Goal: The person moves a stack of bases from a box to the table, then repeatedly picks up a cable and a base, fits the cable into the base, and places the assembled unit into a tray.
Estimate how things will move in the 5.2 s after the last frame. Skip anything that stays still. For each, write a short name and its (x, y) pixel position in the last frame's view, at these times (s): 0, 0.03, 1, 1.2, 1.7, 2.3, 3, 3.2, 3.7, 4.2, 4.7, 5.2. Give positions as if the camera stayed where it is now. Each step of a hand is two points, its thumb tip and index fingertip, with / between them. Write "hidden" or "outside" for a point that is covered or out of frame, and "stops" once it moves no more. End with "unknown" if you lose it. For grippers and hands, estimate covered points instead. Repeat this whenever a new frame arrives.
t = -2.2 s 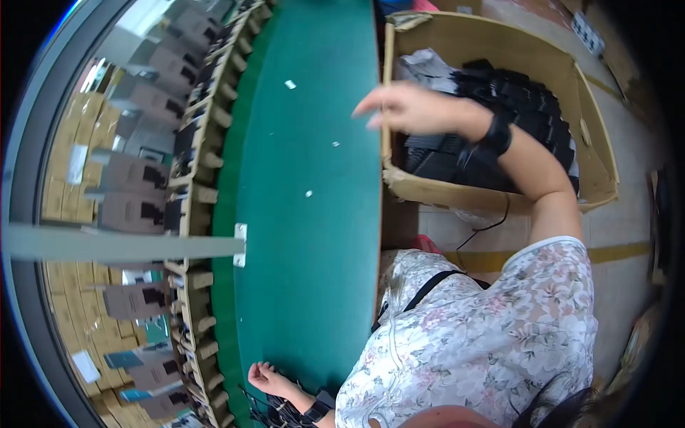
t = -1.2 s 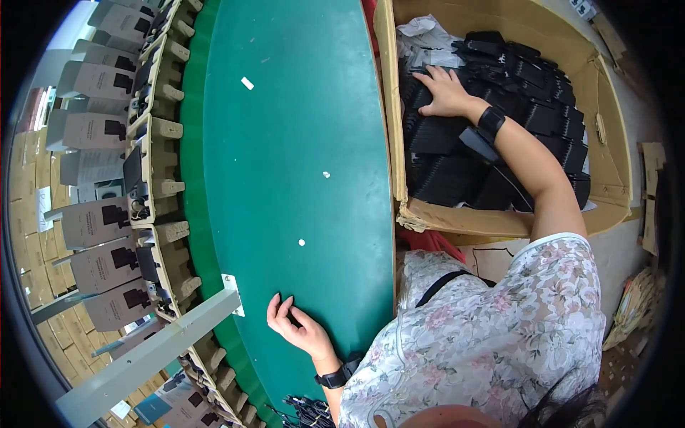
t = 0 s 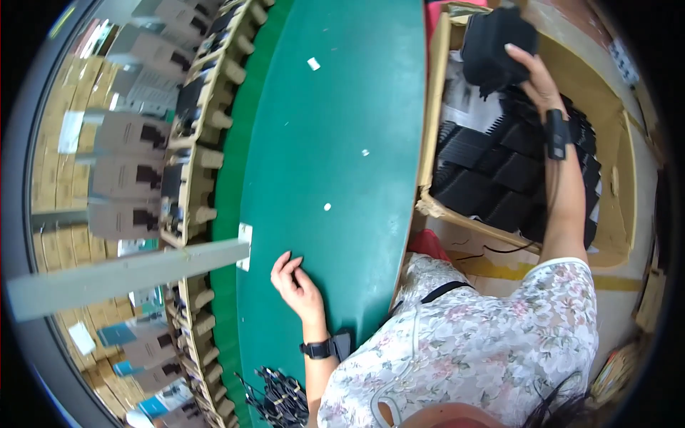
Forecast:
stack of black bases: (496, 50) (497, 43) (278, 292) (268, 271) (256, 281) (267, 327) stops
stack of black bases: (529, 97) (529, 97) (529, 97) (529, 97) (524, 107) (528, 104) (543, 97) (525, 59) (293, 225) (290, 263) (282, 278) (282, 278)
flat black base: hidden hidden hidden hidden hidden hidden hidden hidden hidden (322, 305) (330, 313) (347, 311)
flat black base: hidden hidden hidden hidden hidden hidden hidden hidden hidden hidden (309, 371) (323, 370)
left hand: (297, 269)/(298, 262) (298, 268)/(298, 260) (292, 299)/(240, 283) (287, 301)/(242, 281) (271, 308)/(227, 293) (246, 324)/(220, 317) (249, 320)/(225, 313) (287, 287)/(245, 273) (258, 267)/(234, 230) (288, 299)/(239, 292) (358, 369)/(327, 354) (345, 377)/(310, 376)
right hand: (511, 49)/(499, 41) (511, 46)/(498, 36) (278, 302)/(243, 280) (352, 206)/(321, 166) (534, 138)/(531, 99) (510, 107)/(511, 106) (550, 111)/(550, 76) (551, 94)/(543, 55) (307, 237)/(276, 188) (312, 277)/(268, 239) (310, 283)/(268, 266) (370, 294)/(323, 275)

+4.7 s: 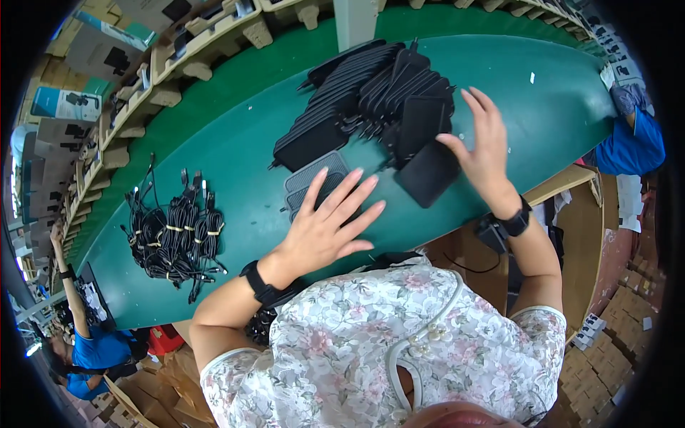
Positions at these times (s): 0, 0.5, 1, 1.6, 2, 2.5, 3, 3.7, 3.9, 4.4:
flat black base: (428, 173) (455, 187) (466, 142) (432, 140) (357, 154) (239, 147) outside outside outside outside
flat black base: (310, 200) (322, 215) (294, 209) (285, 214) stops
bundled black USB cable: hidden hidden hidden hidden hidden hidden hidden hidden (175, 219) (159, 196)
left hand: (361, 250)/(380, 202) (318, 245)/(302, 207) (292, 240)/(275, 206) (359, 195)/(350, 155) (332, 198)/(338, 185) (161, 194)/(185, 185) (207, 201)/(195, 187) (235, 194)/(225, 182) (256, 202)/(252, 192) (208, 231)/(187, 219)
right hand: (444, 136)/(470, 90) (458, 200)/(470, 147) (468, 149)/(491, 118) (458, 147)/(467, 119) (397, 130)/(409, 92) (172, 123)/(194, 147) outside outside (155, 182)/(150, 176) (165, 201)/(153, 192)

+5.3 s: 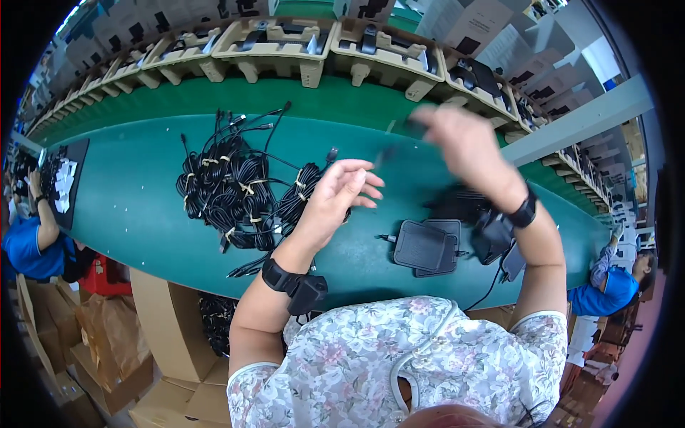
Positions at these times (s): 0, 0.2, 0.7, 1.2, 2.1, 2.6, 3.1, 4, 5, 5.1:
flat black base: (421, 245) (421, 245) (421, 245) (421, 245) (421, 245) (421, 245) (421, 245) (404, 242) (480, 56) (476, 55)
bundled black USB cable: (412, 128) (473, 49) (475, 53) (476, 57) (479, 91) (470, 85) hidden hidden hidden hidden
right hand: (431, 137)/(419, 114) (481, 56)/(482, 48) (468, 69)/(476, 68) (486, 55)/(489, 56) (467, 83)/(472, 86) (454, 66)/(454, 69) (458, 80)/(464, 76) (413, 259)/(414, 221) (480, 31)/(477, 27) (475, 31)/(473, 27)

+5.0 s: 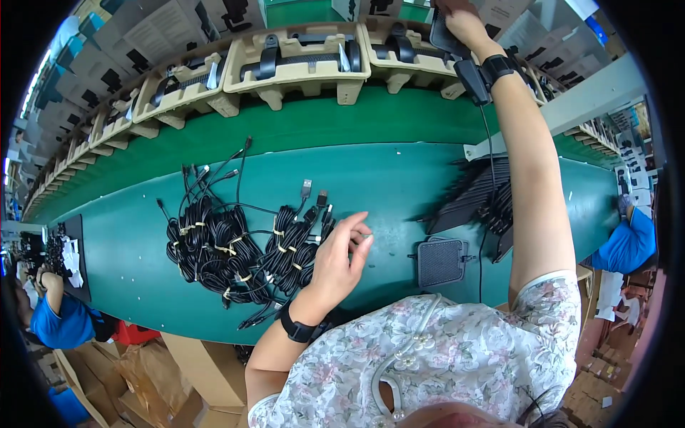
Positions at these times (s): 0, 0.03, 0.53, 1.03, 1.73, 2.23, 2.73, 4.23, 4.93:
flat black base: (447, 32) (443, 32) (447, 46) (447, 46) (447, 46) (447, 46) hidden hidden hidden
flat black base: (440, 261) (440, 261) (440, 261) (440, 261) (440, 261) (440, 261) (440, 261) (440, 261) (394, 215)
bundled black USB cable: hidden hidden (298, 206) (308, 210) (349, 234) (360, 232) (423, 25) hidden hidden
left hand: (371, 238)/(366, 213) (370, 238)/(365, 213) (383, 232)/(381, 217) (397, 276)/(392, 261) (339, 193)/(358, 185) (358, 215)/(373, 231) (339, 205)/(343, 188) (339, 201)/(343, 193) (381, 236)/(371, 197)
right hand: (442, 5)/(437, 1) (437, 7)/(433, 2) (346, 69)/(337, 61) (306, 211)/(298, 203) (338, 237)/(308, 206) (368, 240)/(350, 212) (420, 27)/(433, 28) (435, 162)/(437, 139) (411, 235)/(402, 204)

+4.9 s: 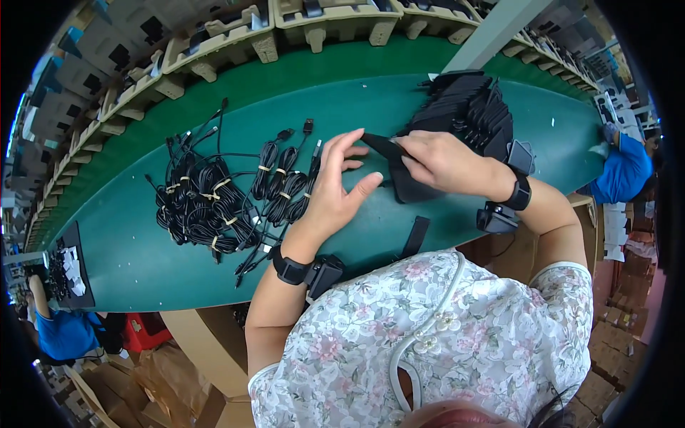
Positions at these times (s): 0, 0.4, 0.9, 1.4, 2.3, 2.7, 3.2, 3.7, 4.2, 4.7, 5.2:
flat black base: (385, 150) outside hidden hidden outside outside outside outside outside outside hidden
bundled black USB cable: hidden hidden hidden (228, 203) (274, 92) (295, 135) (317, 75) outside outside outside hidden
left hand: (374, 172)/(357, 133) (356, 160)/(335, 128) (370, 171)/(365, 149) (381, 169)/(379, 156) (293, 134)/(301, 127) (311, 139)/(309, 122) (298, 136)/(300, 128) (292, 147)/(292, 137) (287, 151)/(286, 140) stops
right hand: (408, 172)/(392, 138) outside (317, 1)/outside (221, 201)/(211, 193) (290, 104)/(285, 93) (320, 144)/(304, 121) (346, 75)/(333, 53) outside outside (330, 8)/outside (336, 4)/outside

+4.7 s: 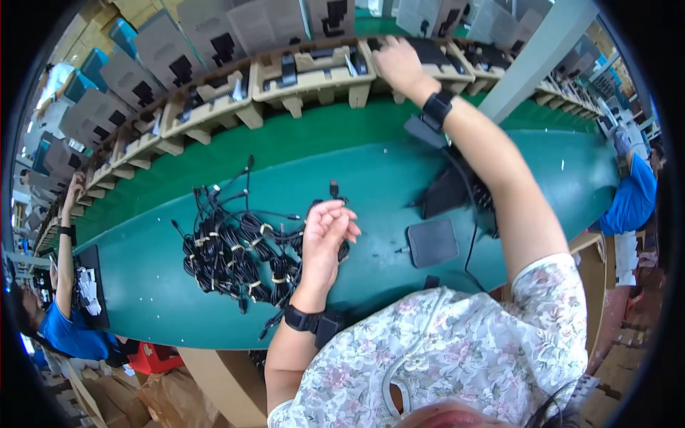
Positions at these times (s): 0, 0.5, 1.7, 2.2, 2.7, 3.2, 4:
flat black base: (432, 243) (432, 243) (356, 46) (370, 25) (358, 40) (354, 55) (354, 55)
bundled black USB cable: hidden hidden (308, 224) (308, 224) (308, 224) (300, 235) (329, 210)
left hand: (343, 217)/(341, 204) (345, 214)/(343, 201) (369, 225)/(357, 204) (381, 234)/(365, 209) (381, 233)/(367, 210) (403, 243)/(395, 231) (330, 199)/(347, 182)
right hand: (376, 63)/(377, 52) (390, 65)/(386, 59) (368, 7)/(358, 7) outside (364, 21)/(358, 12) (306, 213)/(302, 201) (334, 217)/(311, 186)

